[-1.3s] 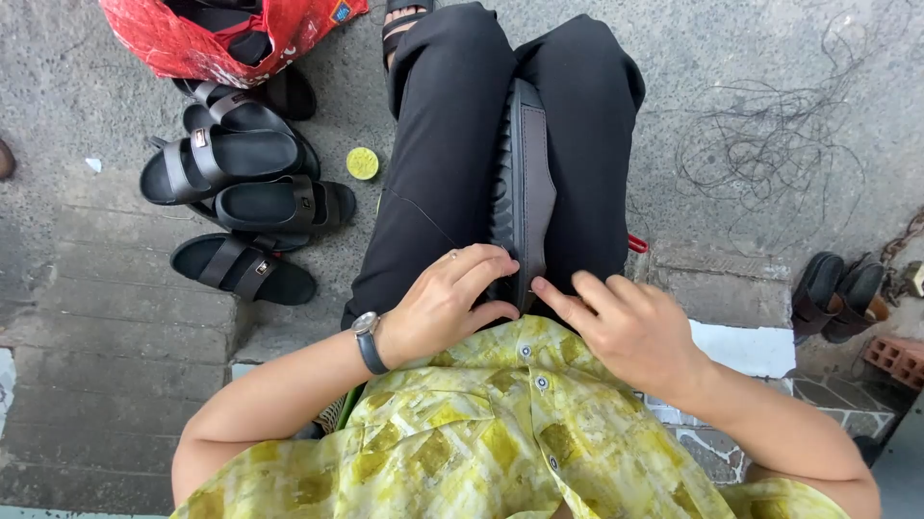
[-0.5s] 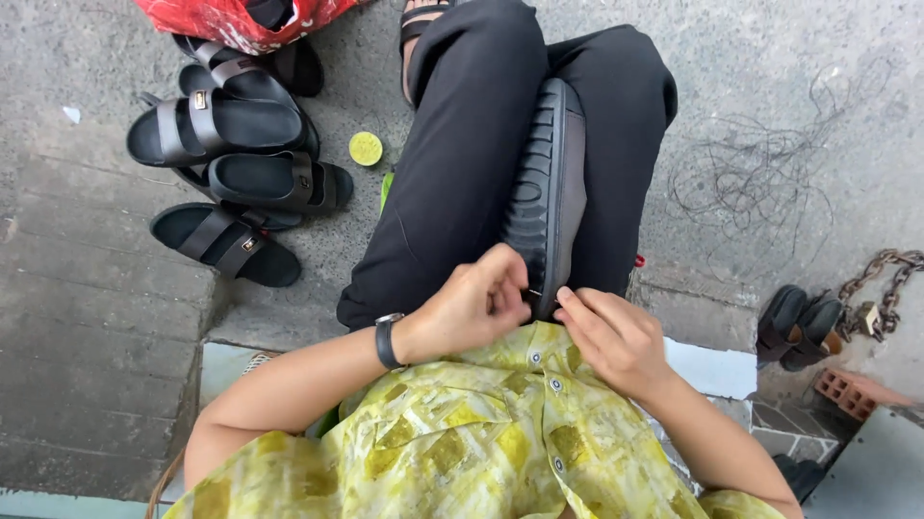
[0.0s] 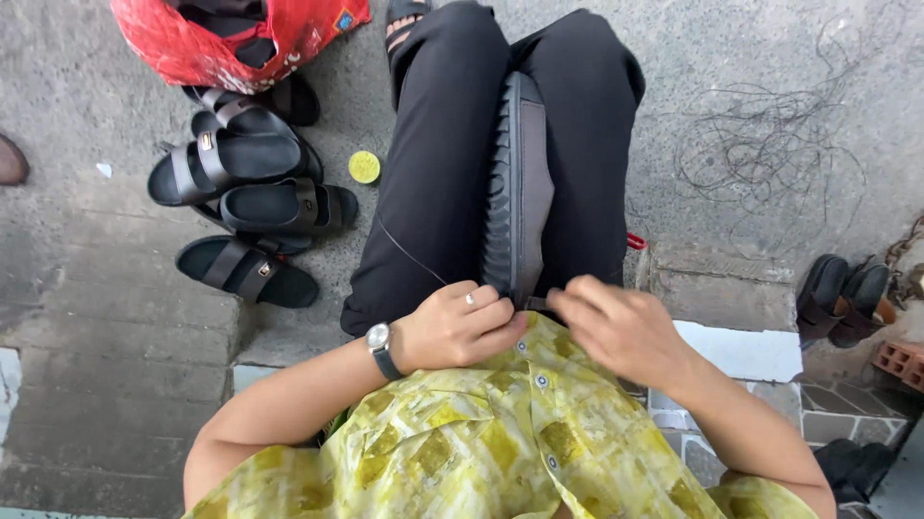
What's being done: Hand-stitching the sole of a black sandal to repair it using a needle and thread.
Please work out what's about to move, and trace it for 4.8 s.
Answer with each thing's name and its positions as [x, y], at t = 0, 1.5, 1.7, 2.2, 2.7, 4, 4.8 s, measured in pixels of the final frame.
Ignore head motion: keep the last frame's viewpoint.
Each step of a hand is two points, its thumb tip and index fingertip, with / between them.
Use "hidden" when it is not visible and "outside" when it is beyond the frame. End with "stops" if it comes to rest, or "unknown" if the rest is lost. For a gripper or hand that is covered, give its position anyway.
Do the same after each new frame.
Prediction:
black sandal with grey-brown strap: [518, 187] [519, 178] [521, 176] [520, 187] [520, 180] [529, 182] [555, 181]
wooden-handled stitching awl: [550, 303] [566, 285] [530, 277] [535, 283] [573, 293] [579, 291] [592, 307]
black sewing thread: [416, 259] [432, 201] [418, 192] [382, 243] [415, 251] [418, 238] [477, 239]
left hand: [522, 322]/[514, 327] [523, 293]/[514, 248] [530, 290]/[517, 249] [507, 295]/[505, 267] [530, 310]/[516, 321] [532, 273]/[515, 287] [552, 313]/[549, 286]
right hand: [569, 322]/[556, 304] [581, 296]/[543, 274] [545, 293]/[533, 277] [548, 301]/[540, 278] [571, 301]/[551, 287] [559, 292]/[555, 276] [746, 335]/[740, 301]

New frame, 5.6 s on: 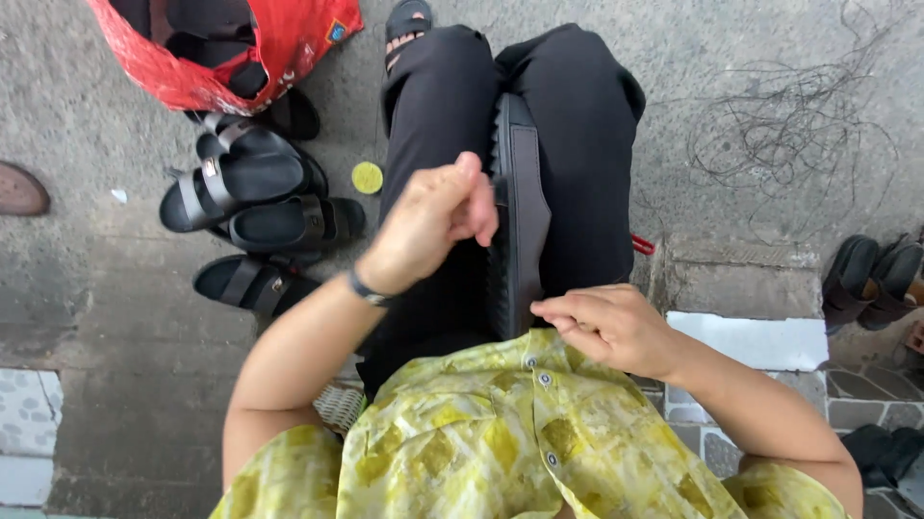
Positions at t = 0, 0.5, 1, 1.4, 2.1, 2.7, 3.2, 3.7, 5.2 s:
wooden-handled stitching awl: [575, 323] [575, 298] [531, 295] [536, 298] [837, 305] [577, 315] [570, 286] [528, 280] hidden
black sewing thread: [491, 267] [417, 234] [402, 251] [394, 279] [407, 278] [601, 252] [402, 218] [414, 226] [574, 281]
left hand: [471, 154]/[499, 212] [508, 314]/[500, 256] [513, 316]/[480, 293] [505, 313]/[499, 285] [512, 328]/[498, 341] [495, 202]/[510, 246] [496, 302]/[487, 232] [521, 301]/[509, 250] [517, 322]/[497, 285]
right hand: [551, 319]/[533, 306] [571, 307]/[531, 287] [546, 306]/[530, 293] [554, 315]/[539, 293] [754, 256]/[762, 240] [553, 317]/[537, 314] [569, 295]/[523, 277] [552, 297]/[531, 278] [674, 287]/[671, 260]

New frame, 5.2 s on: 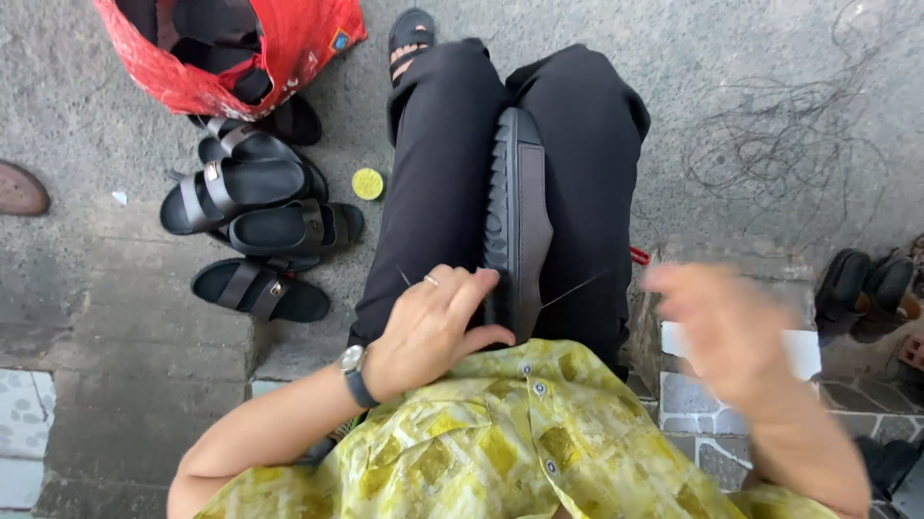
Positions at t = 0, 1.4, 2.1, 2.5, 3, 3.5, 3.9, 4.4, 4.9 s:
black sandal with grey-brown strap: [517, 221] [518, 210] [516, 198] [515, 206] stops
wooden-handled stitching awl: hidden [528, 288] [654, 293] [639, 300] [620, 309] [601, 318] [575, 281] [574, 281] [535, 281]
black sewing thread: [570, 291] [411, 221] [403, 257] [411, 261] [412, 258] [601, 260] [456, 215] [416, 221] [394, 220]
left hand: [514, 331]/[495, 294] [523, 309]/[502, 263] [531, 309]/[538, 268] [524, 322]/[512, 323] [521, 317]/[506, 328] [497, 269]/[515, 292] [444, 152]/[432, 156] [516, 301]/[505, 252] [519, 300]/[483, 277]
right hand: [668, 298]/[665, 271] [546, 302]/[528, 282] [641, 303]/[588, 282] [659, 299]/[639, 296] [611, 326]/[597, 311] [572, 313]/[557, 309] [563, 298]/[535, 268] [580, 291]/[531, 271] [546, 293]/[537, 273]

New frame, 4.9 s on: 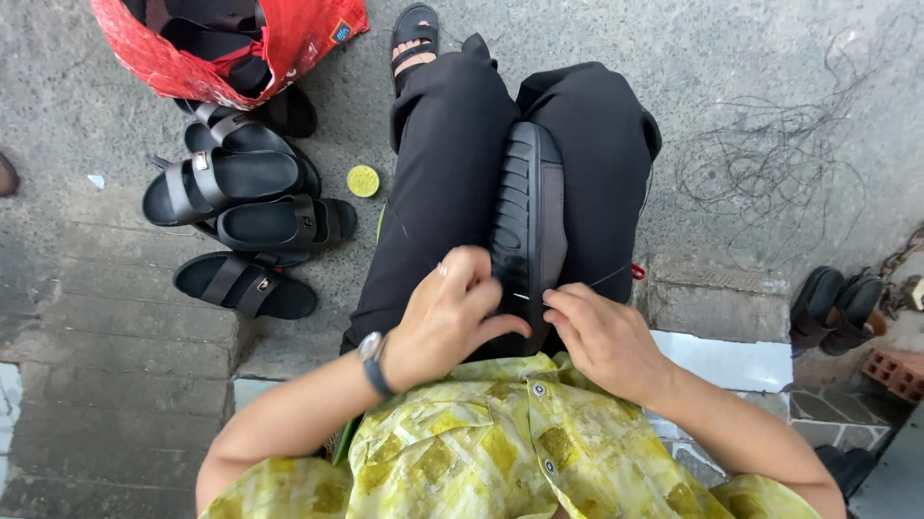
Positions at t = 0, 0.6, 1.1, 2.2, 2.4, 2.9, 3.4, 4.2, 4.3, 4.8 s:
wooden-handled stitching awl: [541, 301] [671, 310] hidden [603, 342] [566, 310] [590, 306] [543, 303] [615, 339] [587, 325] [590, 317]
black sewing thread: [406, 235] [419, 271] [422, 269] [621, 278] [497, 244] [420, 206] [411, 217] [423, 281] [430, 293] [404, 286]
left hand: [527, 322]/[493, 298] [549, 326]/[548, 279] [538, 343]/[533, 331] [498, 201]/[534, 237] [467, 118]/[481, 181] [522, 320]/[516, 267] [526, 321]/[504, 289] [542, 332]/[541, 337] [542, 349]/[533, 355] [523, 350]/[492, 307]
right hand: [551, 314]/[543, 293] [650, 330]/[604, 296] [745, 324]/[733, 300] [574, 329]/[558, 325] [565, 312]/[545, 298] [589, 315]/[550, 291] [557, 319]/[548, 300] [607, 349]/[568, 336] [587, 347]/[567, 333] [617, 310]/[617, 270]

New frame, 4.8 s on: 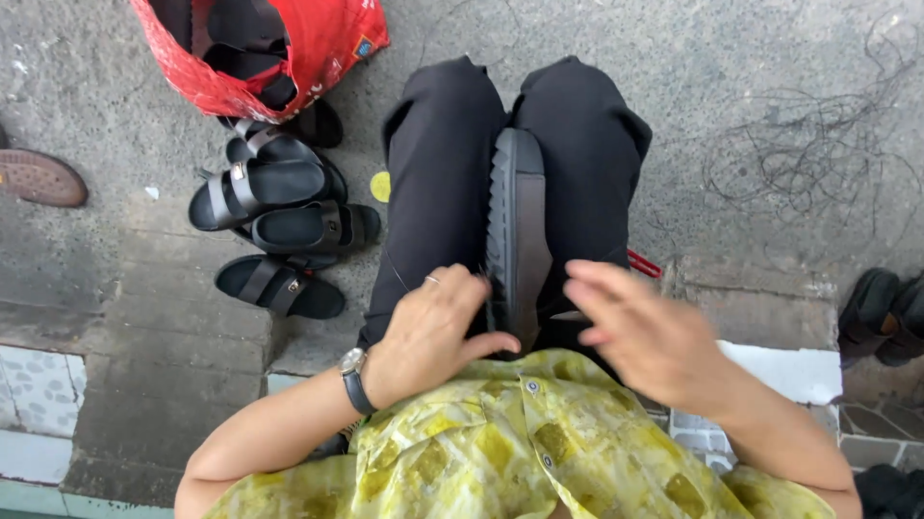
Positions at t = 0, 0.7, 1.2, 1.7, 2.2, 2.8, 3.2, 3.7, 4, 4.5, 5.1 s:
wooden-handled stitching awl: [580, 309] [582, 297] [589, 296] [531, 291] [538, 294] [557, 317] [575, 310] [789, 295] [634, 333] [591, 310] [590, 290]
black sewing thread: [400, 278] [460, 239] [416, 233] [408, 231] [385, 271] [410, 272] [410, 271] [556, 320] [545, 323] [484, 245] [409, 201]
left hand: [514, 341]/[485, 299] [427, 166]/[433, 164] [516, 310]/[506, 266] [518, 309]/[505, 263] [501, 305]/[508, 287] [521, 326]/[522, 324] [524, 328]/[516, 324] [511, 322]/[487, 270] [479, 321]/[480, 330] [463, 111]/[510, 173] [528, 316]/[516, 228]
right hand: [608, 302]/[605, 262] [580, 305]/[541, 284] [591, 305]/[540, 285] [555, 306]/[531, 286] [554, 308]/[543, 283] [586, 328]/[563, 318] [599, 324]/[581, 303] [825, 272]/[808, 240] [619, 337]/[613, 279] [563, 312]/[547, 301] [593, 301]/[548, 276]

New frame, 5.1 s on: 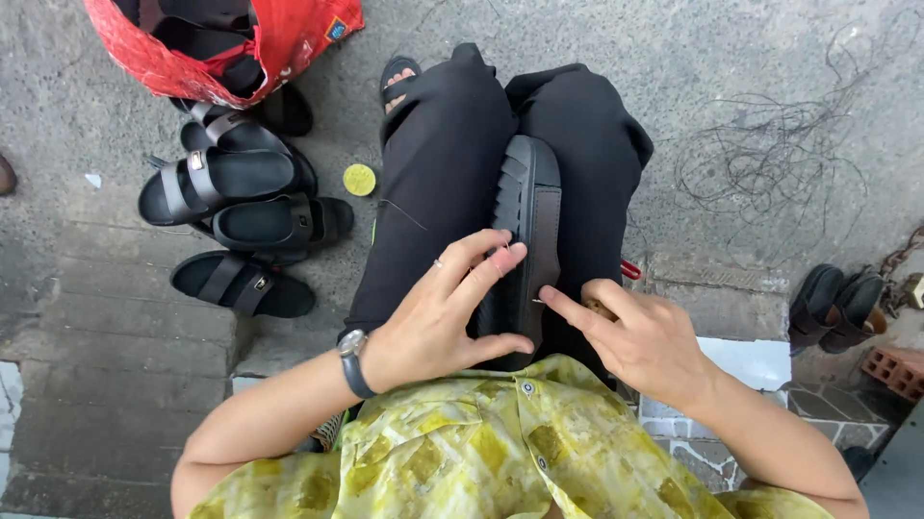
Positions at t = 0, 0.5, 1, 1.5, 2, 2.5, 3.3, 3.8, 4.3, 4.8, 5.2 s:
wooden-handled stitching awl: [589, 306] [590, 305] [527, 296] [548, 300] [633, 337] [768, 324] [593, 296] [595, 301] [543, 287] [594, 298] [583, 304]
black sewing thread: [406, 215] [412, 227] [402, 244] [368, 279] [413, 279] [405, 277] [481, 208] [411, 217] [387, 236] [391, 261] [390, 262]
left hand: [529, 335]/[522, 246] [526, 331]/[522, 247] [525, 340]/[518, 246] [492, 322]/[508, 319] [537, 315]/[553, 299] [534, 343]/[518, 329] [456, 126]/[468, 151] [522, 309]/[516, 252] [509, 314]/[483, 308] [518, 313]/[504, 280] [523, 321]/[506, 269]
right hand: [591, 316]/[547, 291] [593, 316]/[546, 293] [561, 310]/[526, 287] [553, 310]/[551, 292] [624, 341]/[585, 320] [806, 315]/[800, 261] [577, 307]/[553, 282] [594, 307]/[550, 282] [553, 304]/[550, 284] [590, 305]/[550, 280] [596, 317]/[543, 281]

